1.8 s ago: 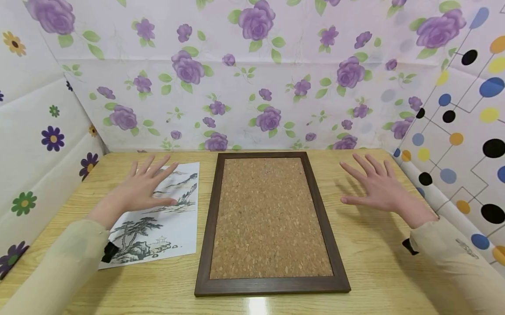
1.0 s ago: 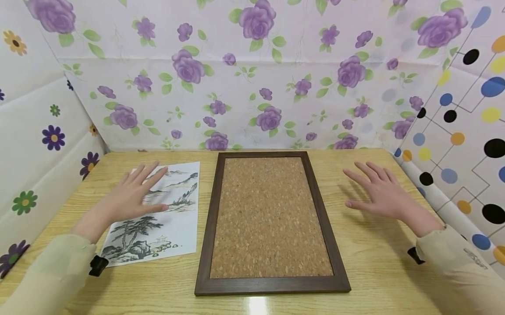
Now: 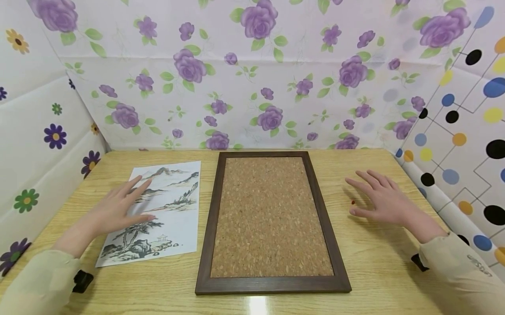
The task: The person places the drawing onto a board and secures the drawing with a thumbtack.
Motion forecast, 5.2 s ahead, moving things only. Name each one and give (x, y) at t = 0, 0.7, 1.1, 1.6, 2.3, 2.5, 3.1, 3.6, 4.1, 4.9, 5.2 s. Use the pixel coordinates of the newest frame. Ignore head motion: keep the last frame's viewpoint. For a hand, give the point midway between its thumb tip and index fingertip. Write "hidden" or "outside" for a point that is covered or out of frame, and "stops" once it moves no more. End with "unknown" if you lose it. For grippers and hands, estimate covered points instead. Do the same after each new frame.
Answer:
ink landscape drawing on white paper: (157, 210) (157, 210) (157, 210) (158, 209) (157, 209) (157, 209) (157, 210) (157, 210) (159, 206) (168, 186) (178, 180)
left hand: (152, 197) (141, 202) (135, 206) (129, 208) (124, 214) (122, 216) (120, 218) (117, 217) (116, 210) (126, 194) (137, 191)

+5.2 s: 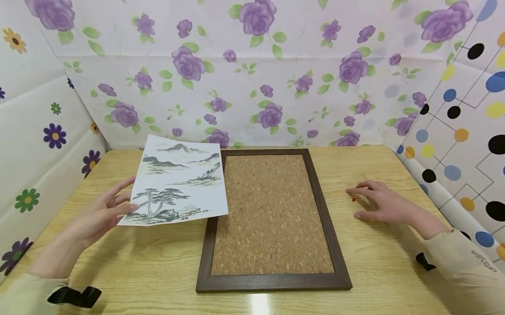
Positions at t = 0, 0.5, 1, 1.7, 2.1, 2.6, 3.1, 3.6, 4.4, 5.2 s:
ink landscape drawing on white paper: (178, 179) (196, 183) (212, 187) (230, 201) (234, 208) (237, 208) (244, 205) (255, 204) (262, 203) (267, 203)
left hand: (138, 190) (156, 191) (172, 193) (190, 201) (192, 205) (195, 205) (203, 203) (213, 202) (221, 201) (226, 203)

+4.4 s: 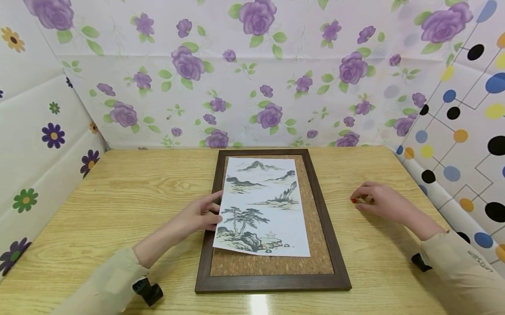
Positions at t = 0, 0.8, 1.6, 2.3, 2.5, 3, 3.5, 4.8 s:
small red thumbtack: (354, 200) (354, 201) (354, 202) (345, 192) (339, 185) (315, 168) (290, 156) (267, 155)
right hand: (348, 203) (348, 203) (348, 203) (341, 193) (334, 186) (310, 169) (287, 157) (265, 155)

